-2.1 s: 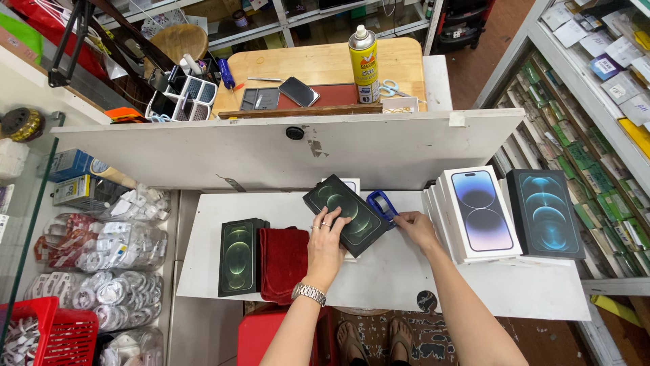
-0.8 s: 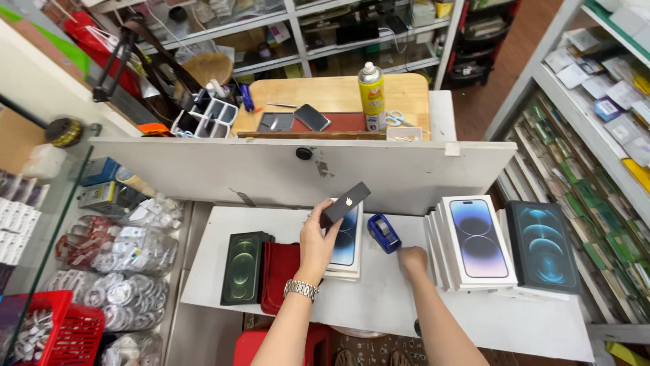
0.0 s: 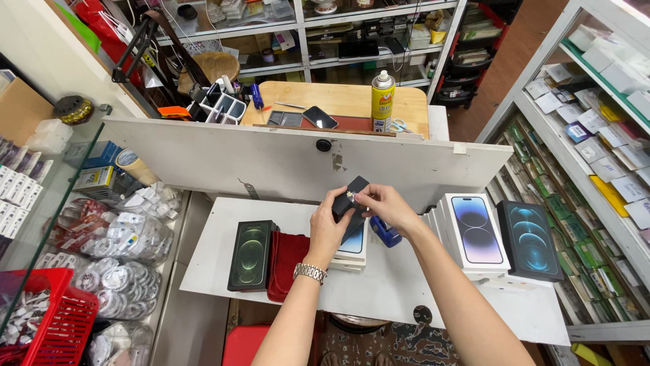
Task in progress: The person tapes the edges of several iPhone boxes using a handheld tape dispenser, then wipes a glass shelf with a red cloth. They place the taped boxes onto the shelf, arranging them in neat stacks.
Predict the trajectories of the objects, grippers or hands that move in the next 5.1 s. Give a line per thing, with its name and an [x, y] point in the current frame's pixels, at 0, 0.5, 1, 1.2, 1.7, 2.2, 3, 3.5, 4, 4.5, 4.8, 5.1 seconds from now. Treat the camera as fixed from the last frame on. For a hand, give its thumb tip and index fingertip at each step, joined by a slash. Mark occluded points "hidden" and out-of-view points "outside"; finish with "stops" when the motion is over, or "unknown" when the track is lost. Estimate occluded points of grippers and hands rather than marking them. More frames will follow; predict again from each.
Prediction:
black iPhone box with green phone picture: [350, 197] [347, 200] [353, 199] [355, 201] [361, 200] [365, 202] [353, 216] [356, 228] [346, 219] [349, 230] stops
black iPhone box with green phone picture: [251, 255] [251, 255] [251, 255] [251, 255] [251, 255] [251, 255] [251, 255] [257, 247] [281, 222] [354, 208] [356, 203] [344, 210]
left hand: [353, 210]/[344, 188] [354, 212]/[345, 189] [357, 213]/[348, 190] [358, 212]/[350, 189] [358, 212]/[356, 193] [347, 218]/[352, 194] [322, 203]/[301, 186] [278, 274]/[237, 244] [262, 224]/[288, 231] [353, 215]/[336, 189] [360, 189]/[349, 179] [329, 194]/[326, 191]
right hand: [357, 196]/[357, 203] [355, 197]/[361, 205] [354, 199]/[367, 208] [358, 195]/[367, 206] [363, 197]/[362, 204] [354, 232]/[361, 198] [362, 221]/[374, 202] [322, 228]/[333, 199] [336, 223]/[358, 192] [349, 213]/[361, 199] [390, 203]/[388, 194] [391, 235]/[395, 233]

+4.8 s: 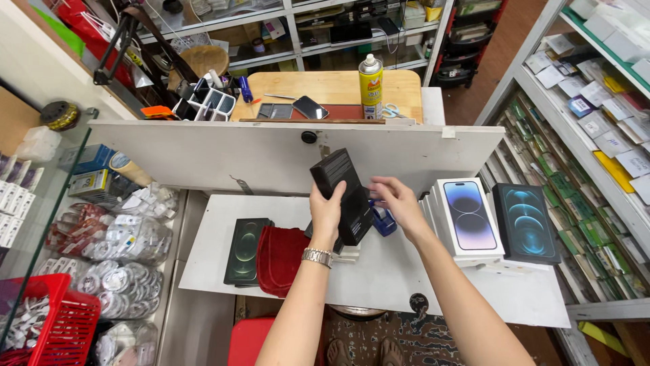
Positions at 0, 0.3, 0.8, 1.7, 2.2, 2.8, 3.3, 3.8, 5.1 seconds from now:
black iPhone box with green phone picture: [342, 195] [334, 199] [334, 196] [334, 196] [335, 195] [363, 179] [371, 192] [376, 197] [362, 208]
left hand: [345, 182]/[334, 172] [314, 188]/[313, 184] [322, 184]/[318, 179] [322, 183]/[319, 178] [325, 182]/[321, 177] [367, 196]/[361, 184] [375, 208]/[367, 182] [379, 214]/[374, 181] [343, 194]/[333, 187]
right hand: [378, 194]/[377, 184] [386, 223]/[391, 221] [384, 221]/[392, 230] [394, 228]/[394, 231] [396, 235]/[399, 236] [381, 174]/[378, 175] [386, 188]/[397, 178] [387, 190]/[400, 183] [384, 195]/[352, 207]

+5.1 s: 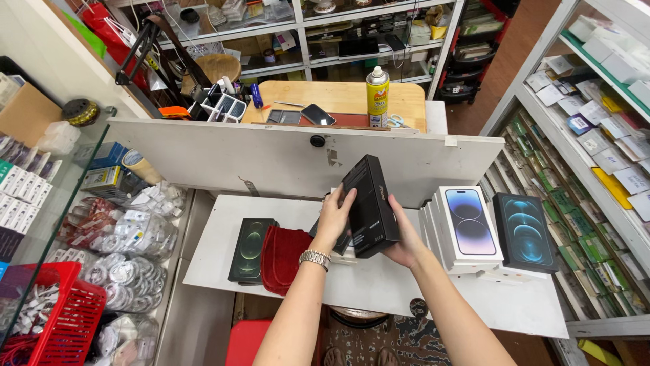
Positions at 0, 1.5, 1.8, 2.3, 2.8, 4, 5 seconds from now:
black iPhone box with green phone picture: [252, 249] [265, 213] [296, 182] [395, 206] [369, 208] [354, 214] [364, 212]
left hand: [352, 194]/[342, 188] [259, 230]/[251, 223] [285, 192]/[262, 173] [390, 216]/[386, 196] [359, 193]/[356, 186] [342, 193]/[343, 194] [357, 196]/[354, 186]
right hand: [392, 195]/[360, 206] [277, 210]/[291, 178] [315, 199]/[319, 179] [406, 221]/[411, 203] [402, 232]/[403, 230] [393, 228]/[396, 235] [401, 234]/[399, 238]

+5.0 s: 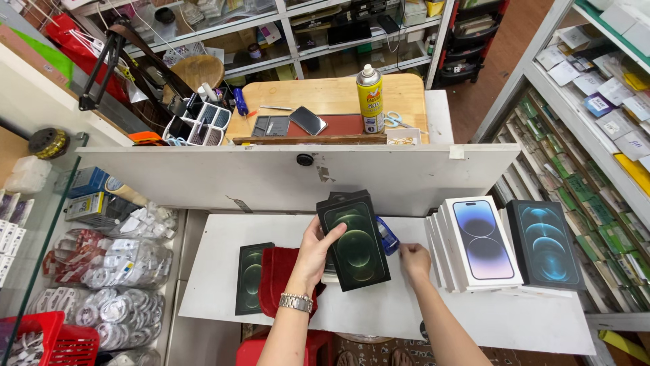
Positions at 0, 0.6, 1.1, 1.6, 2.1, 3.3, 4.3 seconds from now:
black iPhone box with green phone picture: [353, 243] [383, 228] [389, 246] [379, 231] [410, 228] [415, 227] [396, 215]
left hand: [344, 225]/[341, 210] [375, 209]/[385, 210] [373, 225]/[372, 215] [358, 217]/[376, 216] [385, 227]/[388, 220] [398, 257]/[400, 219] [391, 238]/[384, 211]
right hand: [401, 245]/[399, 249] [391, 235]/[410, 210] [442, 201]/[439, 200] [413, 259]/[416, 191] [433, 209]/[459, 185] [431, 199]/[446, 187] [412, 222]/[427, 202]

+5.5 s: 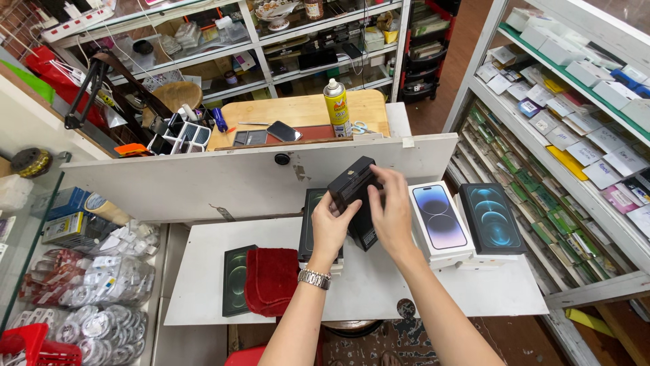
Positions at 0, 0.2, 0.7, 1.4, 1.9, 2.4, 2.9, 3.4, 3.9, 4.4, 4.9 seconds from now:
black iPhone box with green phone picture: [355, 195] [354, 199] [324, 207] [326, 213] stops
black iPhone box with green phone picture: [238, 280] [238, 280] [238, 280] [238, 280] [247, 274] [233, 247] [317, 213] [373, 205] [373, 246] [363, 226] [359, 223]
red cloth: [271, 281] [271, 281] [271, 281] [271, 281] [287, 267] [280, 273] stops
left hand: [359, 202]/[351, 192] [355, 204]/[349, 192] [326, 195]/[319, 199] [268, 223]/[257, 217] [239, 270]/[227, 277] [233, 257]/[225, 248] [319, 217]/[294, 174] [398, 221]/[375, 166] [381, 234]/[371, 217] [368, 244]/[352, 213] [367, 237]/[350, 212]
right hand: [372, 188]/[374, 168] [365, 204]/[353, 174] [323, 254]/[331, 192] [282, 225]/[280, 208] [255, 269]/[263, 254] [244, 236]/[258, 200] [331, 189]/[335, 185] [386, 181]/[401, 183] [382, 203]/[379, 211] [370, 231]/[372, 229] [365, 231]/[373, 236]

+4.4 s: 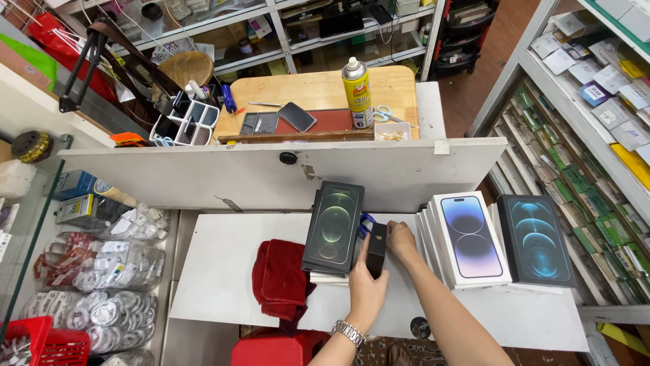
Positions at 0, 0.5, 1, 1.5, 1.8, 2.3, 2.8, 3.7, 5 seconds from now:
black iPhone box with green phone picture: [377, 247] [373, 241] [373, 233] [371, 232] [380, 245] [402, 252] [406, 258] [405, 273] [339, 224]
left hand: [381, 269]/[365, 230] [381, 258]/[363, 226] [384, 245]/[365, 218] [382, 245]/[368, 222] [389, 254]/[378, 233] [410, 259]/[401, 246] [416, 273]/[404, 235] [410, 266]/[403, 247] [317, 212]/[330, 218]
right hand: [386, 233]/[388, 231] [380, 234]/[389, 239] [390, 239]/[392, 240] [391, 245]/[391, 246] [397, 239]/[398, 239] [420, 230]/[417, 224] [421, 246]/[436, 230] [408, 232]/[419, 226] [350, 225]/[349, 226]

